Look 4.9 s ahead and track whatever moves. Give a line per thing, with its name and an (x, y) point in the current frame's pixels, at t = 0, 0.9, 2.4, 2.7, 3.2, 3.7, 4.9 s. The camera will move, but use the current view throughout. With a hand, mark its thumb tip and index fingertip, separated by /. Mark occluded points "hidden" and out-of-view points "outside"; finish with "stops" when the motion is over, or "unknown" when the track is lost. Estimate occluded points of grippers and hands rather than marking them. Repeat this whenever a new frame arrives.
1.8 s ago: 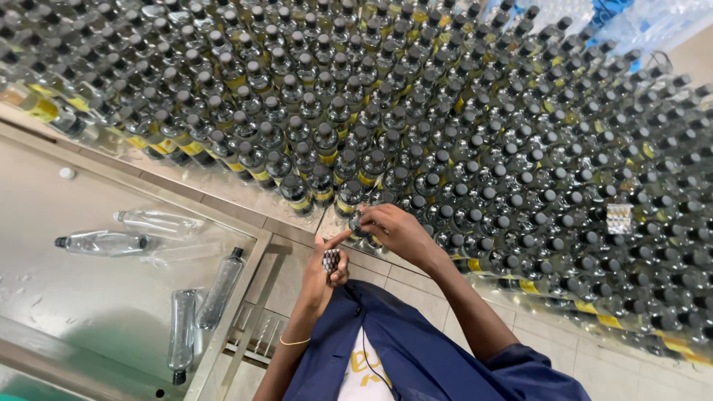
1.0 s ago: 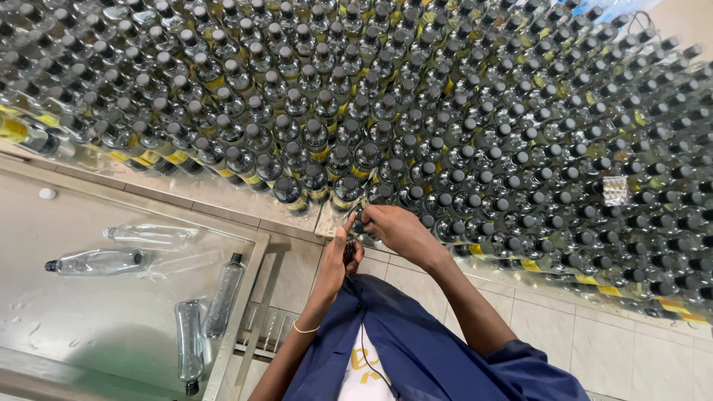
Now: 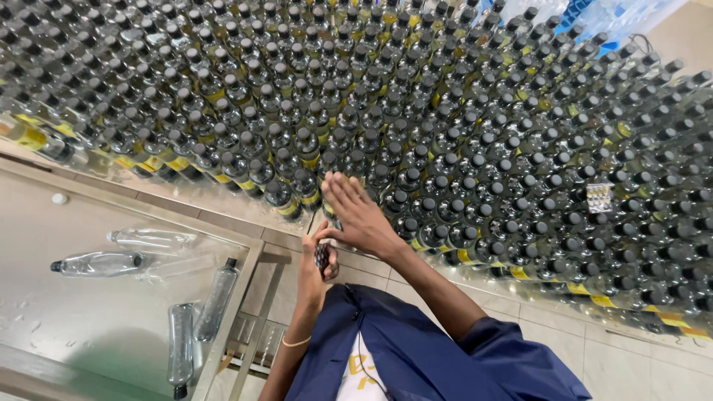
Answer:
stack of black-and-white patterned cap seals: (322, 256) (384, 295) hidden hidden hidden hidden (421, 297)
left hand: (304, 237)/(328, 224) (382, 259)/(404, 262) (344, 226)/(342, 206) (340, 227)/(344, 208) (348, 219)/(343, 196) (345, 218)/(339, 196) (417, 269)/(437, 276)
right hand: (317, 241)/(321, 184) (384, 283)/(380, 268) (386, 226)/(389, 223) (384, 229)/(386, 227) (375, 238)/(374, 210) (372, 247)/(366, 219) (432, 286)/(425, 271)

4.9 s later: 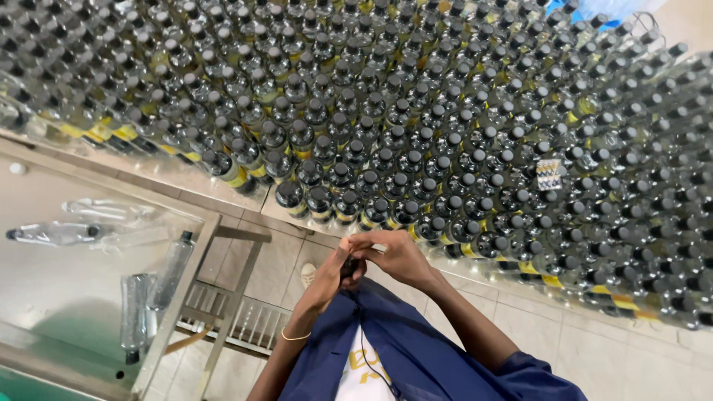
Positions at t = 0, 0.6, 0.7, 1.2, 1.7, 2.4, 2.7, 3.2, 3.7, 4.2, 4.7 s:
stack of black-and-white patterned cap seals: (350, 267) (297, 228) (290, 221) (277, 200) (282, 204) (353, 221) (358, 222) (324, 209) (315, 210) (325, 205) (346, 214)
left hand: (344, 239)/(371, 248) (279, 204)/(318, 199) (271, 196)/(312, 192) (264, 173)/(303, 178) (267, 180)/(305, 180) (338, 188)/(375, 190) (348, 192)/(377, 193) (305, 183)/(344, 180) (294, 184)/(335, 182) (306, 178)/(339, 171) (331, 181)/(365, 180)
right hand: (355, 256)/(347, 240) (337, 155)/(327, 147) (333, 153)/(325, 147) (337, 162)/(338, 161) (341, 171)/(334, 156) (354, 202)/(347, 196) (361, 204)/(355, 192) (357, 129)/(345, 123) (361, 147)/(362, 143) (354, 162)/(344, 149) (346, 198)/(339, 185)

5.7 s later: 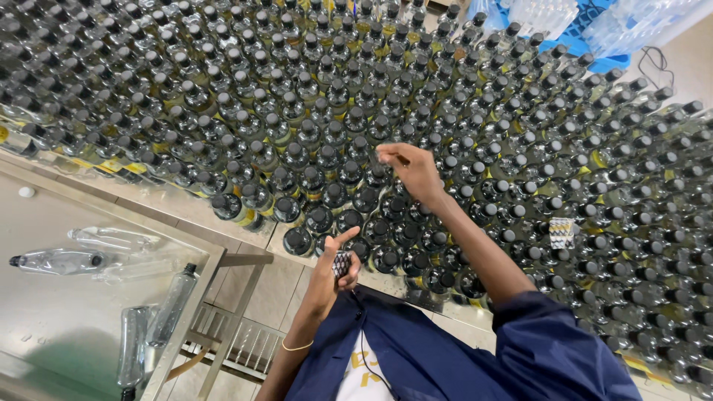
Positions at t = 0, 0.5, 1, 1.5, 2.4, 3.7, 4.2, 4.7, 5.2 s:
stack of black-and-white patterned cap seals: (341, 263) (329, 267) (323, 269) (321, 270) (323, 271) (342, 260) (329, 261) stops
left hand: (328, 237)/(359, 229) (312, 241)/(347, 235) (306, 243)/(342, 239) (303, 245)/(341, 241) (306, 246)/(343, 241) (330, 233)/(364, 229) (315, 237)/(350, 230) stops
right hand: (382, 156)/(375, 149) (381, 166)/(378, 165) (382, 178)/(385, 173) (381, 176)/(384, 174) (381, 181)/(370, 170) (396, 176)/(391, 172) (424, 142)/(419, 138) (420, 155)/(419, 158) (419, 163)/(417, 139)

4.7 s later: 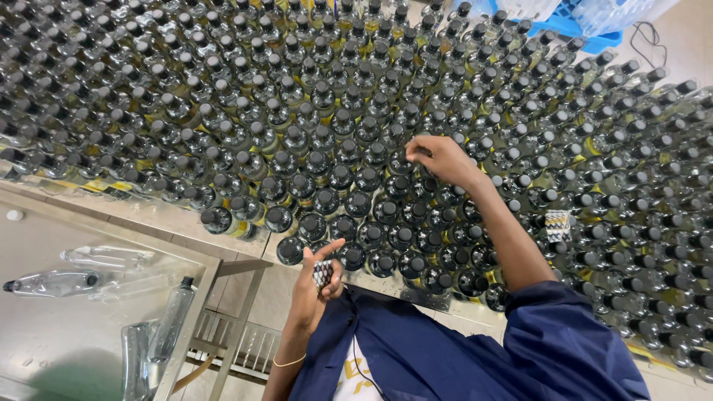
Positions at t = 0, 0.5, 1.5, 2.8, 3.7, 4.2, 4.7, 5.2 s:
stack of black-and-white patterned cap seals: (322, 273) (324, 273) (365, 277) (335, 278) (330, 277) (338, 274) (372, 287) (367, 278)
left hand: (307, 250)/(343, 240) (309, 249)/(345, 239) (356, 249)/(386, 246) (319, 252)/(355, 246) (312, 251)/(352, 248) (323, 250)/(356, 240) (365, 254)/(399, 253) (358, 258)/(385, 262)
right hand: (410, 157)/(409, 159) (409, 165)/(406, 140) (368, 262)/(362, 257) (407, 179)/(405, 167) (404, 189)/(402, 186) (400, 198)/(395, 175) (378, 276)/(371, 264) (381, 265)/(372, 253)

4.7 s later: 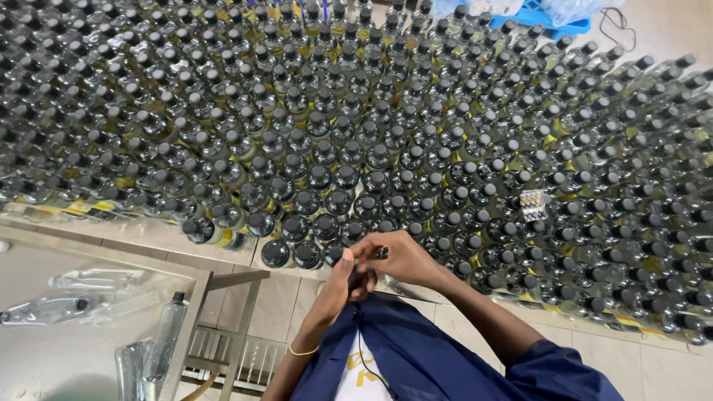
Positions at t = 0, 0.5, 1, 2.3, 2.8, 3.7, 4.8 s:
stack of black-and-white patterned cap seals: (355, 280) (353, 273) (327, 273) (344, 283) (333, 279) (315, 287) (298, 296)
left hand: (345, 247)/(380, 244) (341, 254)/(370, 255) (312, 248)/(346, 239) (338, 252)/(366, 245) (321, 253)/(351, 248) (300, 262)/(334, 252) (285, 274)/(319, 261)
right hand: (359, 267)/(351, 256) (361, 257)/(352, 245) (368, 197)/(358, 190) (348, 272)/(345, 257) (355, 223)/(347, 210) (358, 240)/(351, 219) (334, 251)/(326, 241)

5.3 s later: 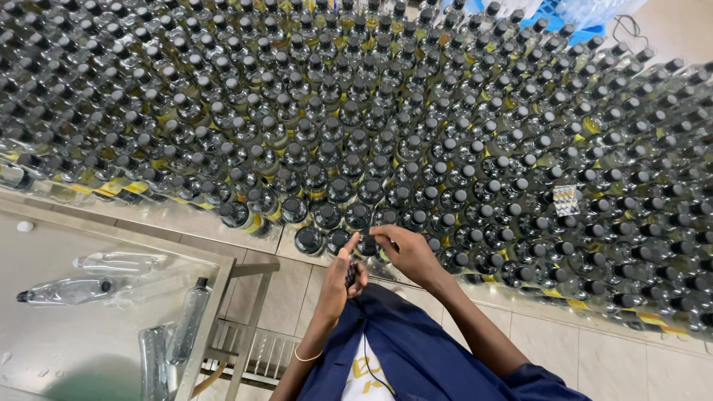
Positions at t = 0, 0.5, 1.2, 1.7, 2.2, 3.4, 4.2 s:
stack of black-and-white patterned cap seals: (351, 275) (357, 279) (399, 288) (505, 318) (559, 337) (463, 306) (391, 270)
left hand: (341, 250)/(359, 236) (352, 254)/(362, 238) (400, 263)/(432, 275) (512, 292)/(527, 307) (567, 311)/(574, 320) (474, 277)/(490, 275) (380, 245)/(403, 236)
right hand: (377, 236)/(369, 229) (371, 249)/(374, 244) (422, 296)/(426, 294) (626, 352)/(663, 362) (662, 343)/(697, 343) (465, 291)/(460, 282) (449, 128)/(443, 115)

